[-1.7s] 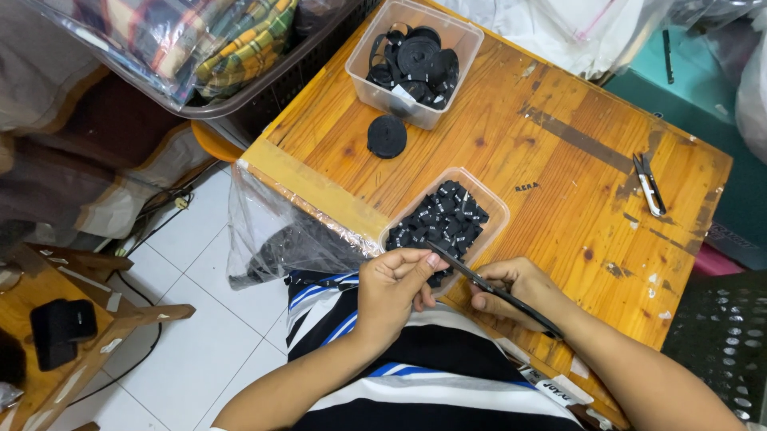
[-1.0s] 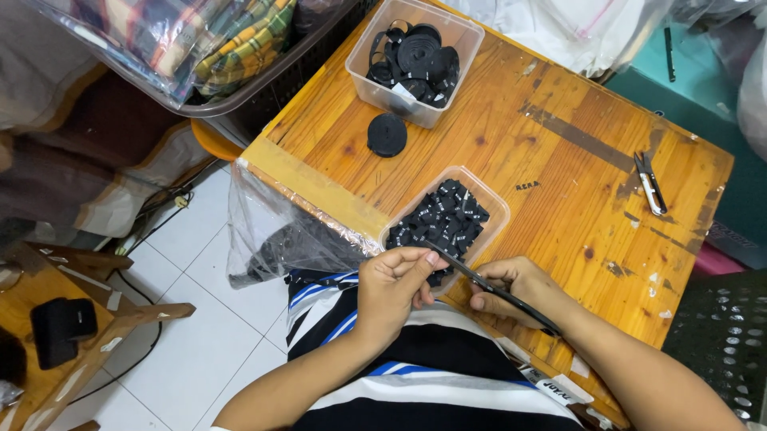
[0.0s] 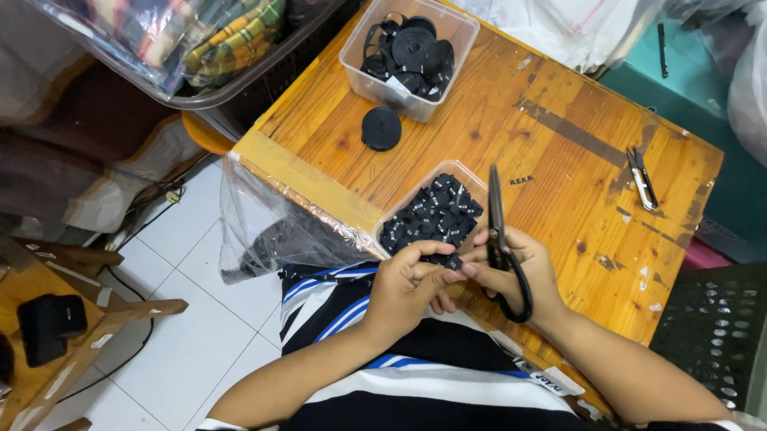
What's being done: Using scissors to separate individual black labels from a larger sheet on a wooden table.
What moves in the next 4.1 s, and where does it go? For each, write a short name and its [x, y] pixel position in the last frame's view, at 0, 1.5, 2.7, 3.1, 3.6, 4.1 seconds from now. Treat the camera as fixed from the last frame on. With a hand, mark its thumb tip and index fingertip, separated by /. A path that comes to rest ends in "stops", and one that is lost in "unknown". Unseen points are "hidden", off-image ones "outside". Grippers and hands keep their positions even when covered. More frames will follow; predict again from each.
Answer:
large black scissors: [499, 243] [494, 277] [479, 279] stops
black label strip: [445, 261] [438, 243] [427, 250] stops
left hand: [459, 271]/[456, 254] [436, 249]/[441, 245] [431, 253]/[435, 253] stops
right hand: [460, 270]/[473, 244] [483, 304]/[468, 293] [457, 293]/[460, 302] [457, 295]/[464, 305] [456, 300]/[461, 307] [453, 298]/[463, 300]

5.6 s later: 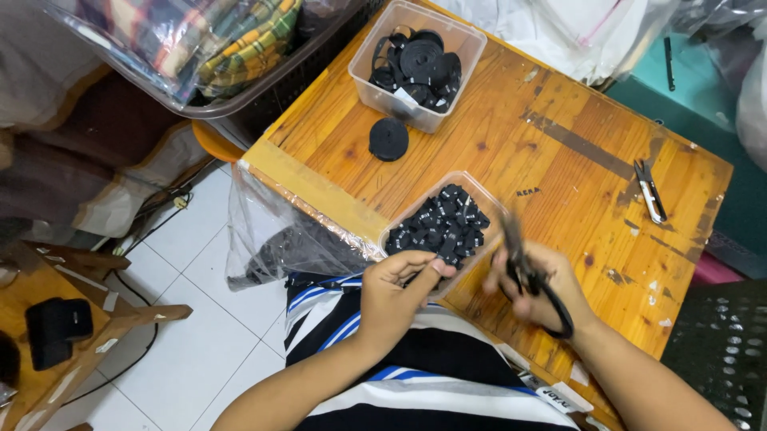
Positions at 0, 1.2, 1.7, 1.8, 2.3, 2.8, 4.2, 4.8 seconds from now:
large black scissors: [523, 268] [491, 295] [483, 294] stops
black label strip: [417, 274] [433, 262] [431, 260] stops
right hand: [508, 308]/[493, 265] [481, 323]/[475, 306] [473, 316]/[465, 310] [474, 317]/[465, 311] [471, 308]/[464, 311] [466, 308]/[463, 312] [468, 313]/[470, 314] [463, 317]/[470, 315]

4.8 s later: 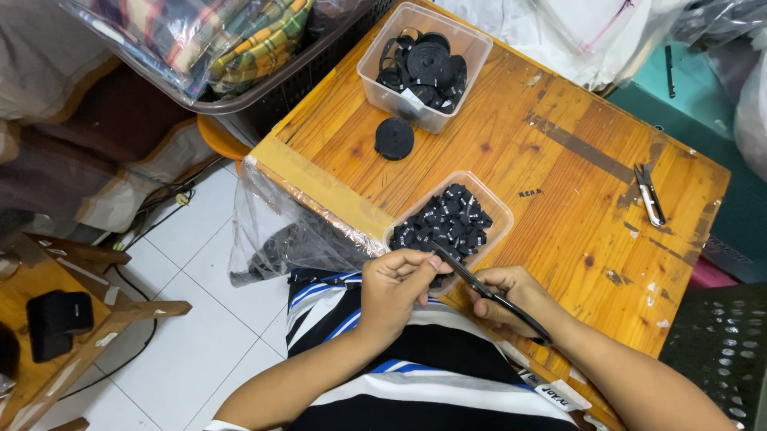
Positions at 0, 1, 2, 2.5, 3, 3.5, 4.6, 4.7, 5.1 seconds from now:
large black scissors: [484, 290] [524, 254] [499, 294] [498, 294] [492, 292] [487, 289] [484, 288] [485, 290] [514, 250]
black label strip: [431, 254] [462, 278] [433, 250] [436, 250] [438, 250] [435, 249] [432, 248] [433, 248] [460, 262]
left hand: [436, 258]/[441, 255] [475, 285]/[481, 276] [423, 248]/[429, 244] [438, 261]/[440, 251] [441, 253]/[444, 249] [436, 251]/[439, 247] [434, 249]/[439, 246] [435, 249]/[440, 246] [456, 269]/[463, 274]
right hand: [466, 311]/[471, 310] [473, 273]/[493, 246] [494, 325]/[487, 308] [504, 325]/[484, 305] [483, 314]/[472, 301] [468, 306]/[468, 302] [463, 308]/[465, 304] [465, 306]/[467, 302] [475, 276]/[485, 247]

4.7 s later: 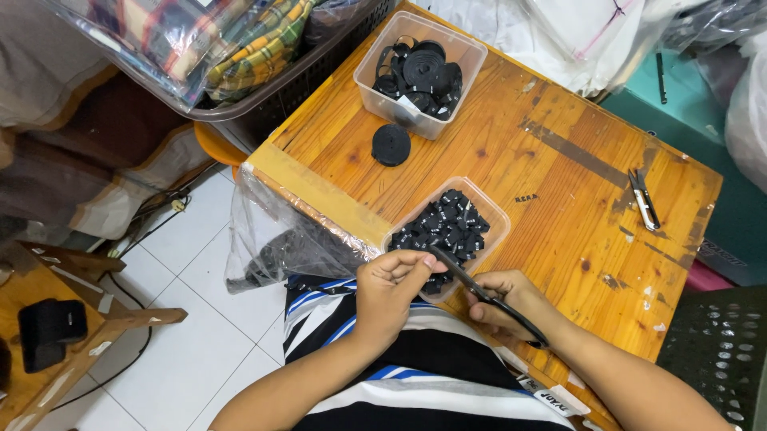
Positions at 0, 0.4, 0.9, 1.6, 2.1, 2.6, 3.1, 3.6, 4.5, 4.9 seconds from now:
large black scissors: [483, 296] [511, 256] [531, 253] [509, 302] [504, 296] [497, 295] [489, 292] [489, 291] [495, 274] [520, 258]
black label strip: [430, 255] [457, 269] [460, 282] [430, 250] [429, 253] [434, 261] [432, 261] [431, 260] [433, 264] [455, 270]
left hand: [433, 256]/[437, 253] [454, 275]/[461, 281] [474, 289]/[470, 279] [429, 254]/[434, 251] [428, 256]/[433, 256] [438, 264]/[442, 261] [435, 261]/[438, 256] [432, 261]/[434, 255] [434, 261]/[442, 260] [456, 276]/[460, 267]
right hand: [463, 313]/[465, 309] [473, 282]/[483, 254] [485, 273]/[508, 249] [498, 331]/[483, 309] [522, 316]/[480, 307] [510, 311]/[474, 309] [498, 311]/[477, 310] [498, 308]/[481, 310] [502, 303]/[468, 279] [474, 284]/[495, 250]

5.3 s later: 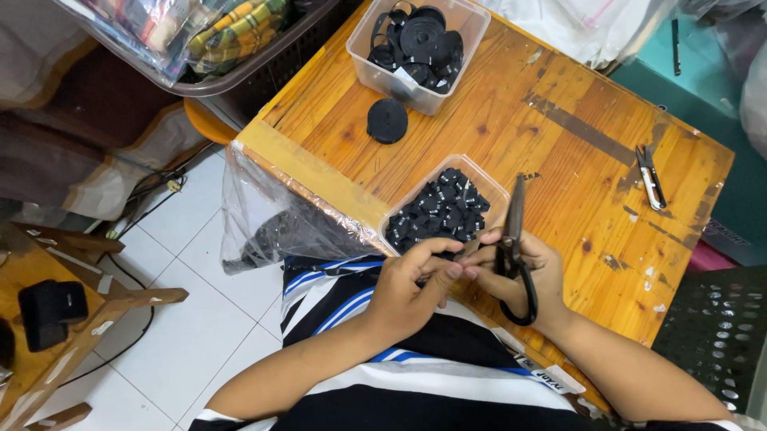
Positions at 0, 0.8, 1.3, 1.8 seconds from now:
large black scissors: [512, 247] [507, 247] [507, 259] [561, 255]
black label strip: [459, 254] [459, 264] [451, 280] [461, 275]
left hand: [461, 267]/[463, 250] [443, 335]/[460, 221] [432, 318]/[448, 214] [467, 285]/[471, 273]
right hand: [465, 270]/[482, 238] [462, 275]/[492, 224] [466, 281]/[503, 208] [499, 266]/[556, 205]

